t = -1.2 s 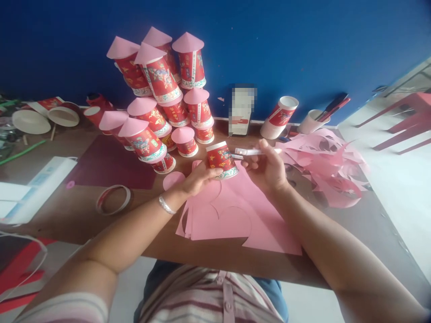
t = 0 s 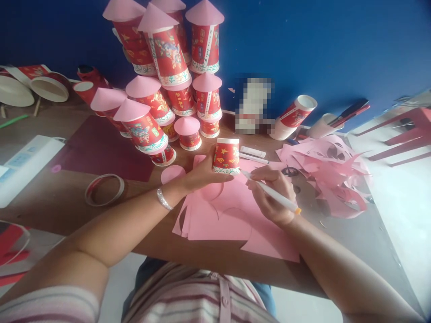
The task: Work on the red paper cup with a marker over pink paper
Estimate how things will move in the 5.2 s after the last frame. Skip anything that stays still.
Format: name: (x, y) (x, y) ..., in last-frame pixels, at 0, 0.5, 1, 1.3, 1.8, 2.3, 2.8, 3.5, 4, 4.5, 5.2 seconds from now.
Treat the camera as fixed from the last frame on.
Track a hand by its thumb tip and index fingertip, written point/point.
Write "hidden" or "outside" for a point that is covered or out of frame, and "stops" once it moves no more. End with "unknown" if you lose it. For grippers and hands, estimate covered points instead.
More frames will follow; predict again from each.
white marker-like tool with orange end: (271, 192) (265, 197) stops
right hand: (248, 182)/(250, 182) (243, 180)/(241, 185) (242, 180)/(239, 184) (243, 179)/(240, 185) stops

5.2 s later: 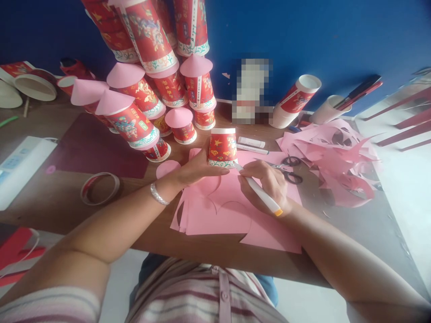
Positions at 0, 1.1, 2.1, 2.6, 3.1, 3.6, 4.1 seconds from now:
white marker-like tool with orange end: (260, 192) (258, 191) (261, 195) (253, 198) stops
left hand: (235, 170)/(233, 155) (234, 173)/(232, 157) (231, 172)/(232, 153) (234, 175)/(231, 143) (236, 172)/(230, 144) stops
right hand: (243, 172)/(239, 177) (241, 172)/(237, 177) (242, 175)/(237, 180) (235, 180)/(230, 183) (240, 175)/(234, 180) stops

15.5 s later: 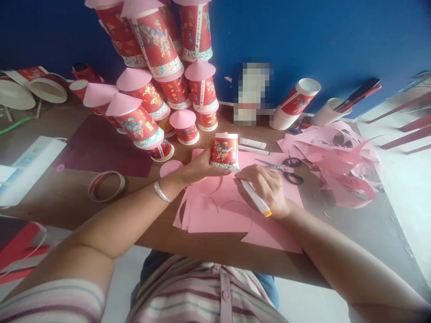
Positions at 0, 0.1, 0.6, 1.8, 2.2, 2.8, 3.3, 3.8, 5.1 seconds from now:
left hand: (236, 172)/(231, 150) (236, 172)/(231, 150) (236, 171)/(231, 152) (234, 170)/(229, 142) (236, 173)/(227, 153) stops

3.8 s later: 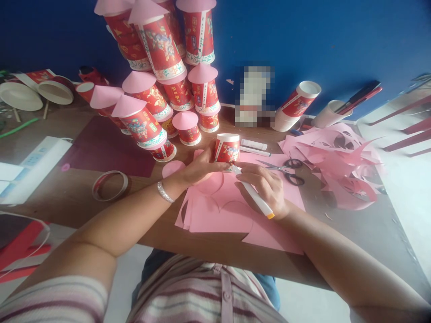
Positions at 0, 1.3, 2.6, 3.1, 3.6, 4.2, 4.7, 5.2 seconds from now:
left hand: (233, 166)/(230, 150) (235, 171)/(231, 152) (233, 164)/(230, 151) (230, 160)/(230, 146) (229, 161)/(229, 147) (227, 156)/(229, 146) (227, 160)/(231, 149) (228, 162)/(232, 151)

